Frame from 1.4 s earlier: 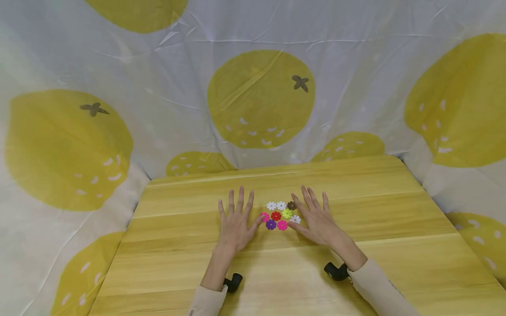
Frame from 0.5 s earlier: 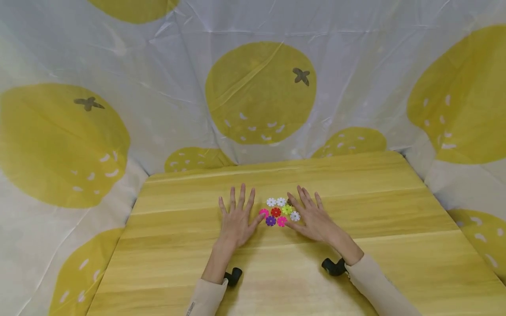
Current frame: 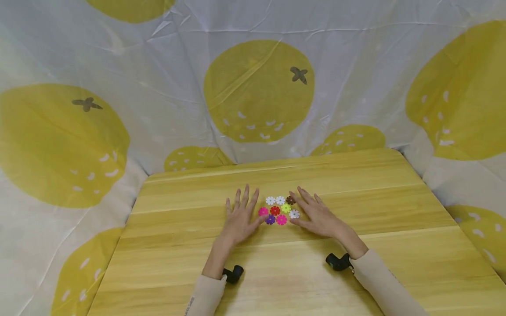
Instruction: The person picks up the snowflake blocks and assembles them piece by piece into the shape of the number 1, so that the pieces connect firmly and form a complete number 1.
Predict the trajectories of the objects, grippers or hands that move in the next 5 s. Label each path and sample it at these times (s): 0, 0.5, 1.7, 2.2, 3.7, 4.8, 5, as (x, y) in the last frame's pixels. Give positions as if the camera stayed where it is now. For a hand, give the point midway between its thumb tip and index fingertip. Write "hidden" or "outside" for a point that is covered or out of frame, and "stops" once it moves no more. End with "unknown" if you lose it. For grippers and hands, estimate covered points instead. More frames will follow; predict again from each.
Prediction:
purple snowflake block: (270, 219) (270, 219) (271, 218) (271, 212) (273, 210) (269, 210) (268, 208)
white snowflake block: (294, 214) (294, 214) (297, 215) (293, 217) (282, 209) (278, 210) (276, 209)
left hand: (257, 204) (262, 217) (265, 220) (266, 213) (267, 209) (273, 209) (273, 209)
right hand: (286, 206) (291, 211) (292, 217) (287, 215) (277, 208) stops

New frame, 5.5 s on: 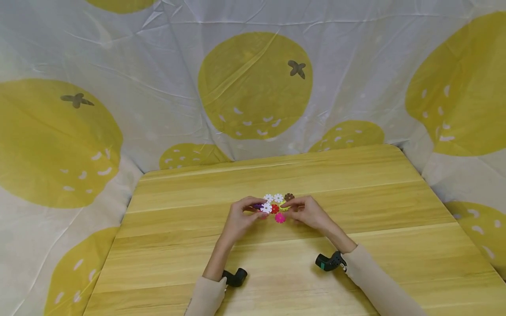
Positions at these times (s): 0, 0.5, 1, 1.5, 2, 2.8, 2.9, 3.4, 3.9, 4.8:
purple snowflake block: (258, 206) (253, 208) (255, 210) (255, 209) (256, 209) (258, 211) (258, 211) (256, 211) (251, 212) (244, 212)
white snowflake block: (266, 208) (262, 209) (264, 210) (264, 210) (266, 209) (268, 211) (268, 211) (265, 211) (258, 209) (251, 209)
pink snowflake block: (280, 218) (280, 218) (281, 222) (275, 211) (275, 208) (275, 210) (274, 210) (273, 210) (268, 208) (260, 209)
right hand: (280, 213) (277, 218) (276, 222) (271, 210) (269, 208) (268, 209) (268, 210) (269, 208) (272, 202) (278, 206)

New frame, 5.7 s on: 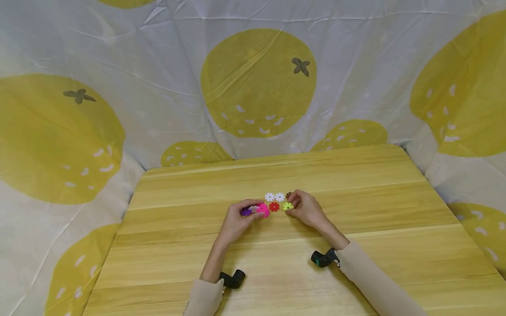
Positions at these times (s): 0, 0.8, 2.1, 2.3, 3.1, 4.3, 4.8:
yellow snowflake block: (288, 206) (279, 209) (275, 211) (275, 212) (276, 213) (273, 208) (268, 207)
right hand: (283, 208) (274, 208) (270, 209) (270, 210) (270, 211) (272, 206) (283, 197)

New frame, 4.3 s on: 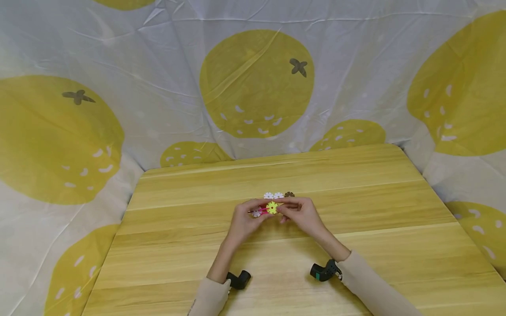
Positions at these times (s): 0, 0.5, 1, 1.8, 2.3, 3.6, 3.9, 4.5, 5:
white snowflake block: (257, 213) (252, 213) (246, 212) (246, 215) stops
brown snowflake block: (289, 195) (289, 195) (289, 195) (290, 200) (280, 204) (275, 210) stops
right hand: (271, 206) (282, 197) (287, 195) (285, 201) (275, 204) (270, 207) stops

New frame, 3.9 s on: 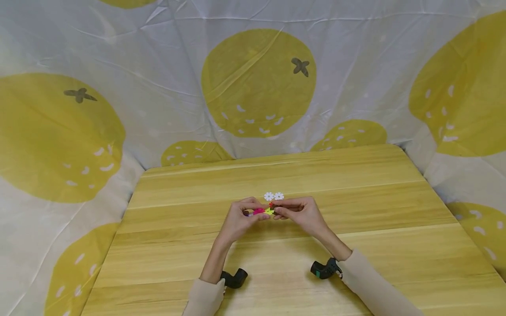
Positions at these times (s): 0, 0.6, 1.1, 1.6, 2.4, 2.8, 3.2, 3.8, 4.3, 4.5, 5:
pink snowflake block: (259, 211) (257, 213) (258, 211) (253, 215) (243, 217) stops
yellow snowflake block: (270, 212) (267, 214) (268, 212) (262, 212) (251, 214) (249, 215) (250, 216) (253, 216) stops
brown snowflake block: (277, 211) (275, 212) (275, 211) (269, 211) (259, 211) (257, 212) (258, 213) (260, 214) stops
left hand: (265, 213) (263, 215) (264, 215) (264, 212) (254, 214) (253, 215) (255, 216) stops

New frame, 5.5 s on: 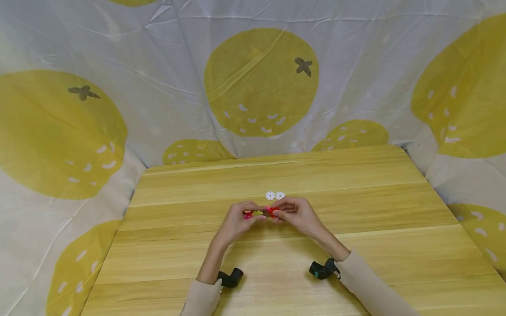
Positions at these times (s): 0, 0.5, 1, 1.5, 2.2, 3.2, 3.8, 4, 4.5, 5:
yellow snowflake block: (258, 213) (259, 214) (258, 215) (258, 218) (248, 218) (240, 218) (242, 218) stops
brown snowflake block: (266, 213) (266, 214) (266, 214) (264, 217) (255, 214) (246, 214) (248, 215) stops
red snowflake block: (271, 212) (271, 213) (273, 213) (272, 217) (263, 212) (253, 211) (256, 212) (257, 211) stops
left hand: (262, 216) (262, 217) (262, 218) (263, 220) (260, 214) (252, 213) (253, 214) (253, 214) stops

